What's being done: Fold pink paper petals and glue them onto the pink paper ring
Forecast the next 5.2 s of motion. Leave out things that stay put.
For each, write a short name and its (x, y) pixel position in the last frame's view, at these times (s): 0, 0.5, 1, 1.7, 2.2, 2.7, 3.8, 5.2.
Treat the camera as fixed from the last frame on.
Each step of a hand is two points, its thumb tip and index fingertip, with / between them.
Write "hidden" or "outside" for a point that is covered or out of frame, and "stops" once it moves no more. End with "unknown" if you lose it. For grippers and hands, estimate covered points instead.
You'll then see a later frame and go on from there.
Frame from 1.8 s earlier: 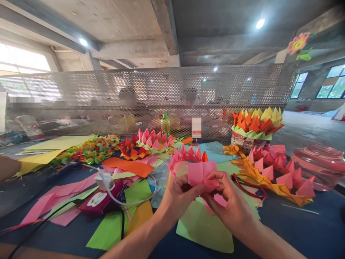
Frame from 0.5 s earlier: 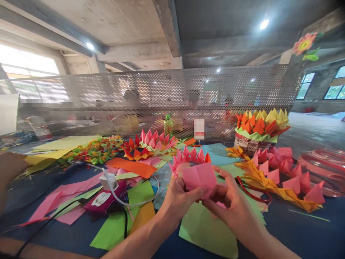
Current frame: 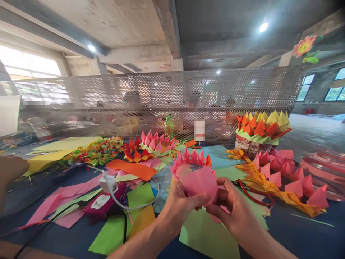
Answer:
folded pink paper petal: (201, 183) (205, 180) (205, 181) (196, 177) (209, 184) (206, 183) (209, 185) (205, 182)
left hand: (212, 195)/(206, 197) (206, 186)/(201, 194) (204, 183)/(191, 199) (207, 183)/(204, 191) (208, 187)/(204, 196) (198, 176)/(201, 180) (218, 203)/(213, 192) (213, 192)/(206, 192)
right hand: (205, 203)/(209, 188) (208, 198)/(211, 184) (209, 201)/(208, 184) (212, 191)/(211, 183) (226, 196)/(215, 184) (213, 199)/(206, 195) (214, 194)/(219, 190) (215, 193)/(220, 177)

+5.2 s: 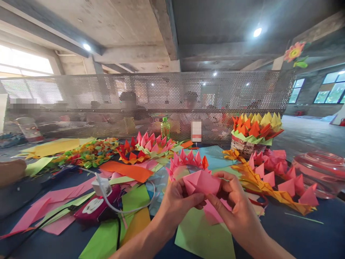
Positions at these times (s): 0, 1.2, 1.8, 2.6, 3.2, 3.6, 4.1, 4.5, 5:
folded pink paper petal: (202, 183) (204, 187) (205, 186) (209, 181) (205, 180) (200, 179) (205, 179) (207, 180) (209, 181)
left hand: (210, 193)/(203, 193) (213, 200)/(206, 192) (211, 195)/(207, 209) (206, 190)/(200, 199) (204, 187)/(205, 192) (203, 189)/(203, 191) (202, 186)/(201, 188) (205, 190)/(200, 194) (208, 195)/(205, 199)
right hand: (211, 194)/(216, 178) (206, 197)/(207, 211) (209, 195)/(213, 215) (211, 191)/(214, 209) (204, 199)/(206, 211) (219, 194)/(213, 178) (211, 198)/(206, 192) (211, 193)/(214, 199) (212, 192)/(218, 202)

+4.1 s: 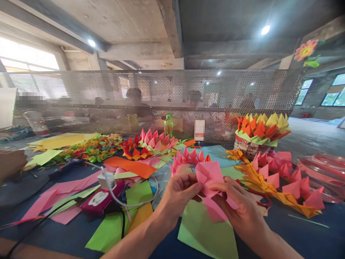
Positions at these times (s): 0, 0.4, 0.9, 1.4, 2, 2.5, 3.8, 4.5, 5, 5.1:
left hand: (207, 184)/(205, 186) (210, 188)/(204, 192) (213, 193)/(210, 197) (217, 199)/(215, 200) (216, 195)/(215, 200) (216, 196)/(213, 198) (215, 192)/(214, 198) (215, 191)/(214, 203) (216, 194)/(214, 202) (216, 193)/(214, 202)
right hand: (215, 196)/(210, 190) (215, 191)/(218, 197) (216, 190)/(221, 200) (216, 193)/(222, 202) (216, 191)/(222, 190) (210, 192)/(211, 194) (211, 193)/(210, 192) (213, 190)/(214, 199) (212, 190)/(213, 199) (214, 190)/(214, 201)

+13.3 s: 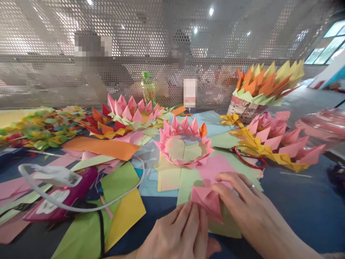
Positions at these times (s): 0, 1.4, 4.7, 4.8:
folded pink paper petal: (206, 201) (213, 208) (213, 200) (212, 199)
left hand: (216, 244)/(205, 214) outside/(209, 237) (216, 246)/(220, 231) (220, 247)/(220, 230)
right hand: (231, 196)/(212, 188) (223, 216)/(222, 224) (221, 198)/(221, 193) (217, 198)/(219, 190)

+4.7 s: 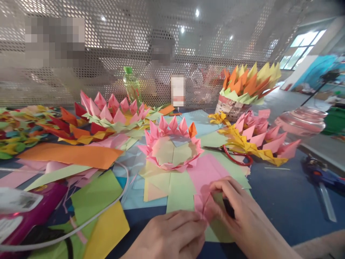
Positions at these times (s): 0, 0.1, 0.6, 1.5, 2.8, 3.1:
folded pink paper petal: (205, 204) (204, 204) (205, 205) (190, 218) (195, 207) (196, 204)
left hand: outside/(213, 240) outside/(213, 238) outside/(214, 249) (183, 205)/(184, 190) (191, 229)/(196, 220) (193, 229)/(193, 223)
right hand: (212, 201)/(212, 196) (208, 201)/(210, 192) (206, 208)/(211, 203) (201, 205)/(188, 173) (216, 213)/(200, 215) (210, 216)/(197, 221)

